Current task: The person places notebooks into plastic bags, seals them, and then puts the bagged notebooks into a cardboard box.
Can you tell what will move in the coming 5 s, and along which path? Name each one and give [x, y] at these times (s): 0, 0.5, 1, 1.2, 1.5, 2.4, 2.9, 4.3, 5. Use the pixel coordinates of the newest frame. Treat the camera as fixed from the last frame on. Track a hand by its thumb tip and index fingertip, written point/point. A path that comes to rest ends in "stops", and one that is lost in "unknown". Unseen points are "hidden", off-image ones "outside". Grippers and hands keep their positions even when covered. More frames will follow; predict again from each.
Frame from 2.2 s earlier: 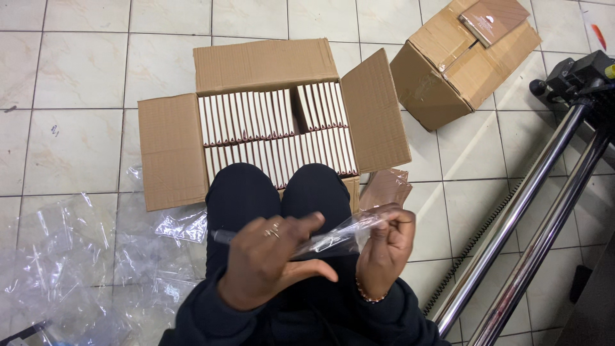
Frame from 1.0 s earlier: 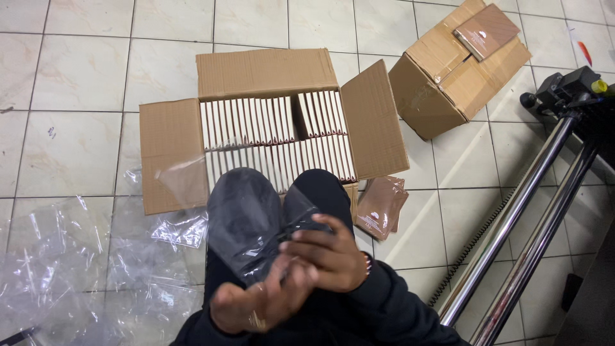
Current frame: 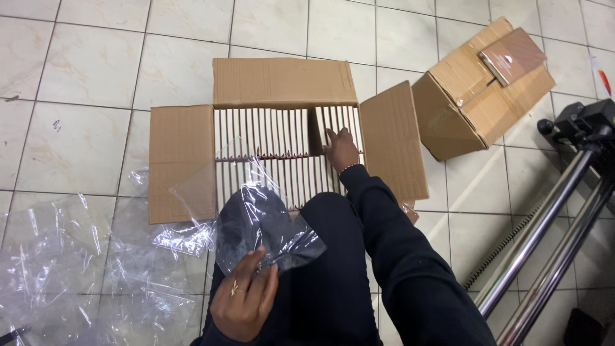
clear plastic bag: [248, 213] [242, 210] [239, 209] [228, 206] [222, 207] [243, 205] [264, 206] [273, 227] [318, 231]
brown notebook with white logo: [321, 127] [314, 126] [381, 143] [360, 292] [349, 303] [344, 284] [335, 268] [299, 251] [327, 231]
left hand: [274, 263]/[269, 269] [253, 271]/[255, 263] [259, 259]/[254, 255] [242, 255]/[243, 251] [241, 252]/[239, 251] [282, 274]/[284, 261] [268, 284]/[269, 278] [326, 284]/[331, 271] [375, 326]/[365, 317]
right hand: [324, 146]/[329, 131] [318, 143]/[322, 143] [416, 179]/[418, 178] [419, 267]/[419, 265] [407, 275]/[387, 248] [377, 281]/[377, 251] [370, 278]/[372, 253] [321, 296]/[324, 300] [346, 277]/[345, 275]

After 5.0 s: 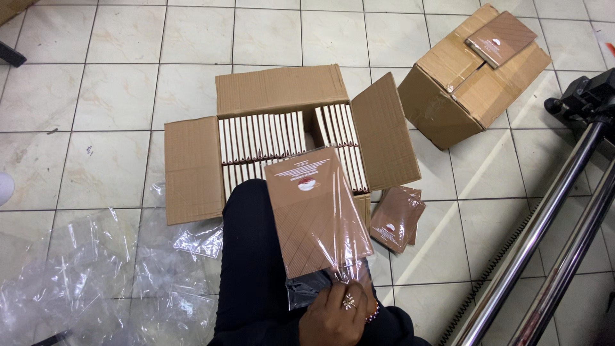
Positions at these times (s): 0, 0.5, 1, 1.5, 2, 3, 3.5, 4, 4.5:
clear plastic bag: [317, 219] [331, 209] [304, 230] [308, 226] [303, 220] [309, 213] [312, 209] [313, 210] [297, 261]
brown notebook with white logo: [317, 211] [331, 208] [304, 228] [307, 222] [303, 214] [309, 213] [312, 209] [313, 210] [297, 265]
left hand: [363, 290]/[355, 285] [340, 294]/[338, 295] [310, 306]/[304, 294] [314, 296]/[316, 291] [295, 317]/[276, 310] [273, 269]/[275, 275] [266, 258]/[263, 264] [293, 270]/[302, 256] [268, 286]/[254, 270]
right hand: [353, 267]/[352, 265] [353, 277]/[340, 256] [311, 287]/[300, 274] [315, 272]/[307, 261] [341, 305]/[331, 269] [356, 257]/[353, 260] [352, 247]/[359, 259] [360, 247]/[365, 263] [387, 306]/[385, 238]

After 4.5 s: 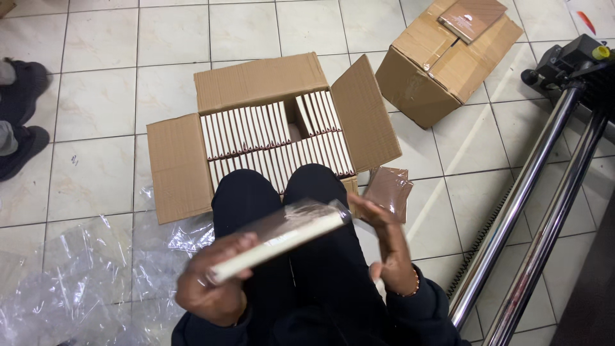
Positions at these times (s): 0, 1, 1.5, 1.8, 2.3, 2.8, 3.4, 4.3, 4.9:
clear plastic bag: [279, 238] [333, 192] [352, 186] [357, 185] [471, 191] [406, 191] [388, 185] stops
brown notebook with white logo: [279, 242] [333, 193] [352, 187] [357, 185] [471, 192] [406, 192] [388, 185] stops
left hand: [249, 261]/[234, 248] [304, 262]/[303, 251] [320, 238]/[311, 220] [321, 234]/[312, 216] [366, 235]/[369, 220] [366, 231]/[372, 224] [357, 233]/[364, 227] [241, 212]/[245, 208] [243, 208]/[249, 202]
right hand: [364, 270]/[362, 209] [364, 214]/[356, 199] [379, 214]/[373, 199] [378, 224]/[376, 203] [463, 233]/[472, 228] [408, 222]/[419, 218] [375, 234]/[385, 221] [324, 153]/[324, 149] [301, 132]/[312, 126]

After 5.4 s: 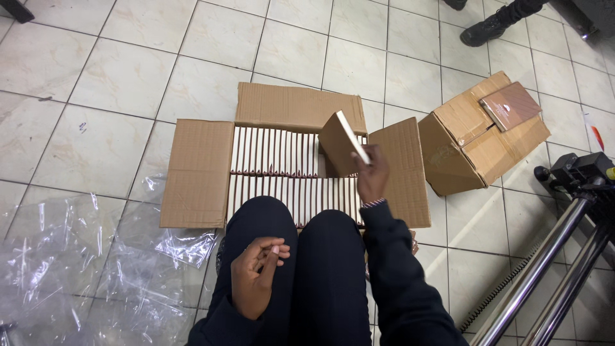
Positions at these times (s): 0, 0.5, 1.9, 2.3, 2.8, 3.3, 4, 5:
brown notebook with white logo: [344, 144] [316, 278] [317, 272] [314, 269] [319, 267] [317, 274] [323, 284] [323, 284]
clear plastic bag: hidden hidden [121, 336] [121, 336] [125, 326] outside [317, 274] [318, 267]
left hand: [277, 247]/[283, 241] [273, 260]/[259, 238] [155, 338]/outside [144, 338]/outside [134, 309]/[128, 320] [95, 272]/[100, 274] [313, 306]/[327, 282] [275, 270]/[258, 235]
right hand: [352, 154]/[359, 153] [352, 333]/[347, 315] [347, 287]/[339, 265] [342, 283]/[336, 263] [345, 280]/[340, 263] [361, 285]/[358, 275] [340, 302]/[341, 286] [369, 312]/[372, 309]

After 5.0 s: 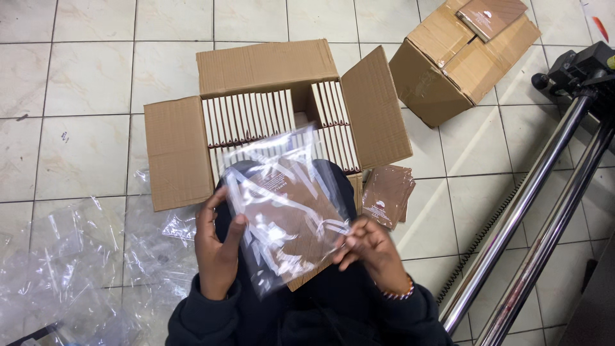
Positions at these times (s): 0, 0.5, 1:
clear plastic bag: [286, 207] [278, 256] [284, 259]
left hand: [242, 216]/[224, 190] [244, 226]/[252, 223] [250, 229]/[261, 226]
right hand: [347, 239]/[350, 237] [335, 243]/[341, 213] [343, 240]/[338, 233]

